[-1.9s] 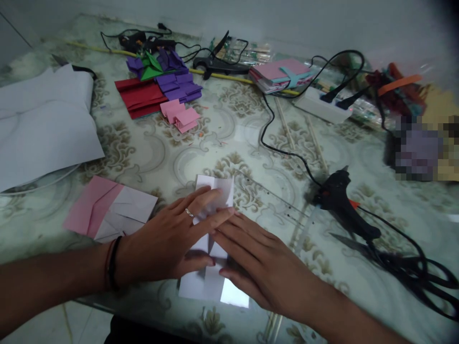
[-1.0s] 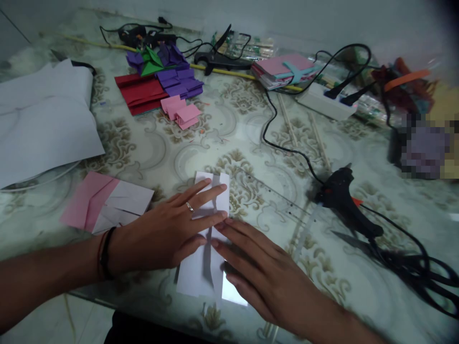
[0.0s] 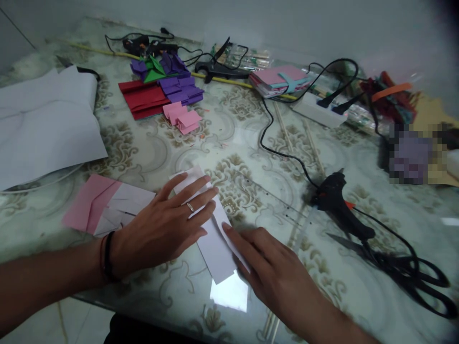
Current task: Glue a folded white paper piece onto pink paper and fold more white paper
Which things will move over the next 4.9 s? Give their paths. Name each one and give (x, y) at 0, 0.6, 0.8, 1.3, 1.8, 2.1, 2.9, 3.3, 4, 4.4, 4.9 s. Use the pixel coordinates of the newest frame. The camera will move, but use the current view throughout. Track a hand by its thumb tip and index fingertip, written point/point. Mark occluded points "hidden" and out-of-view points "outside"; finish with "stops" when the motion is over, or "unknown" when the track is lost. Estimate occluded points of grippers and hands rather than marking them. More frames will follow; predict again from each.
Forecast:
folded white paper strip: (208, 222) (218, 216) (220, 216) (210, 217) (210, 220) (210, 217) (213, 216) stops
left hand: (205, 228)/(217, 208) (199, 229)/(219, 224) (199, 229)/(222, 223) (207, 227)/(216, 219) (206, 225)/(209, 212) (202, 233)/(209, 210) (206, 246)/(215, 207) (207, 247)/(218, 209) (206, 248)/(216, 229) (206, 244)/(215, 228) (206, 243)/(218, 230)
right hand: (239, 251)/(224, 227) (243, 236)/(236, 216) (245, 236)/(233, 218) (236, 251)/(219, 220) (235, 276)/(214, 233) (229, 268)/(213, 229) (231, 274)/(213, 251) (238, 280)/(215, 259) (236, 283)/(212, 259) (248, 276)/(221, 254) (245, 277)/(218, 257)

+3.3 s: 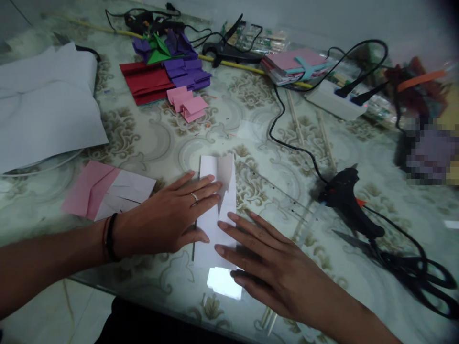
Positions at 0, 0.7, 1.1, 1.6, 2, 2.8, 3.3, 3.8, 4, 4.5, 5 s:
left hand: (208, 237)/(221, 200) (207, 239)/(218, 220) (207, 235)/(217, 219) (208, 234)/(220, 221) (204, 229)/(213, 225) (205, 228)/(214, 224) (205, 228)/(215, 225) (202, 225)/(213, 227) (203, 229)/(217, 225) (209, 242)/(214, 227) (212, 248)/(216, 228)
right hand: (238, 271)/(216, 249) (236, 274)/(212, 249) (248, 268)/(222, 245) (245, 268)/(218, 248) (250, 259)/(229, 238) (242, 257)/(218, 234) (240, 258)/(215, 232) (234, 259)/(213, 231) (235, 275)/(212, 246) (236, 292)/(214, 255) (242, 237)/(221, 215)

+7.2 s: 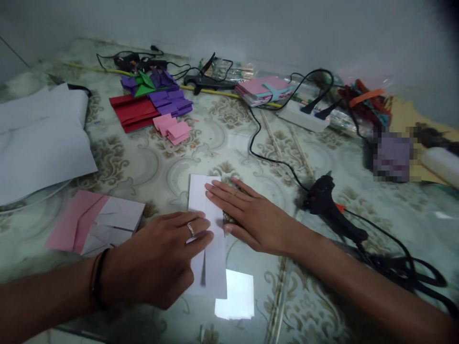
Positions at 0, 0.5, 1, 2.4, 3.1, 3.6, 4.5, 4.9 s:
left hand: (197, 261)/(214, 242) (208, 262)/(206, 242) (204, 262)/(214, 210) (206, 264)/(219, 211) (210, 274)/(224, 217) (207, 274)/(224, 217) (212, 269)/(228, 220) (212, 270)/(229, 220)
right hand: (222, 227)/(205, 196) (216, 227)/(209, 190) (215, 228)/(208, 191) (226, 249)/(218, 224) (227, 316)/(212, 282) (236, 322)/(221, 287) (232, 324)/(217, 287) (237, 325)/(222, 287)

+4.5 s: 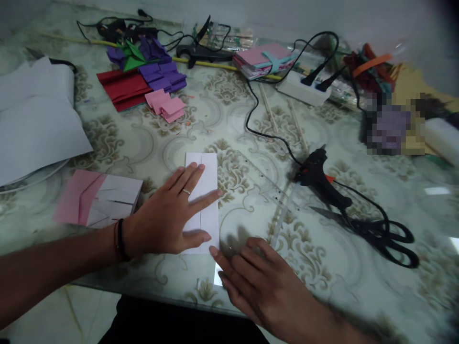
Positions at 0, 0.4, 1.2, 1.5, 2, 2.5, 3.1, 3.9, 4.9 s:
folded white paper strip: (201, 202) (201, 202) (201, 201) (201, 201) (202, 203) (201, 206) (201, 213) (207, 224) (205, 227)
left hand: (207, 236)/(222, 193) (207, 236)/(222, 193) (205, 237)/(217, 189) (205, 237)/(214, 185) (207, 238)/(209, 184) (206, 223)/(210, 182) (201, 214)/(213, 187) (195, 210)/(193, 208) (190, 207)/(192, 217)
right hand: (224, 275)/(211, 249) (228, 276)/(216, 249) (223, 252)/(215, 215) (224, 233)/(215, 201) (219, 191)/(217, 166) (219, 183)/(216, 159) (222, 231)/(221, 214) (225, 220)/(220, 211) (233, 219)/(228, 220)

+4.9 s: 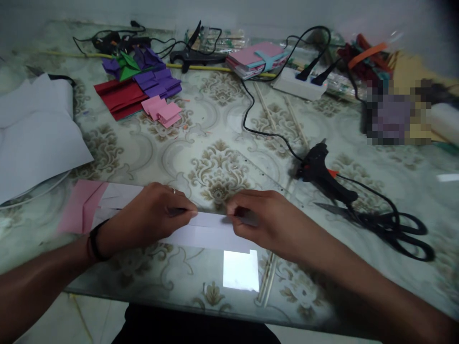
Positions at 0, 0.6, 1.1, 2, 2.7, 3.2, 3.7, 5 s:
folded white paper strip: (208, 230) (206, 231) (220, 215) (228, 214) (218, 226) (221, 210) (227, 261) (213, 267)
left hand: (192, 211)/(194, 221) (194, 212)/(198, 218) (176, 192)/(171, 199) (229, 205)/(222, 218) (222, 222)/(216, 243) (218, 196)/(216, 238) (230, 249)/(215, 264) (237, 260)/(228, 291)
right hand: (236, 220)/(231, 222) (222, 215)/(219, 217) (240, 204)/(244, 214) (242, 207)/(251, 223) (232, 249)/(214, 214) (226, 238)/(212, 207) (228, 233)/(239, 246) (292, 291)/(306, 279)

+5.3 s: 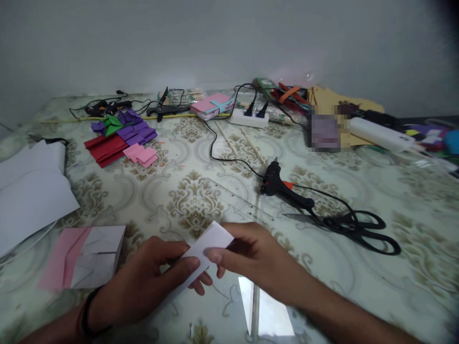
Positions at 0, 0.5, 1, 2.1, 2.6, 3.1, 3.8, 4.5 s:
folded white paper strip: (183, 277) (185, 286) (213, 242) (195, 251) (188, 237) (204, 275) (214, 312) (209, 296)
left hand: (202, 260)/(206, 286) (204, 256)/(208, 293) (204, 251)/(201, 279) (193, 237)/(185, 260) (185, 226)/(184, 247) (195, 245)/(196, 264) (195, 267)/(179, 286) (172, 226)/(171, 239)
right hand: (206, 255)/(209, 257) (211, 233)/(217, 273) (232, 201)/(240, 232) (192, 263)/(211, 278) (207, 234)/(210, 250) (198, 253)/(212, 269) (207, 262)/(209, 280) (197, 261)/(214, 283)

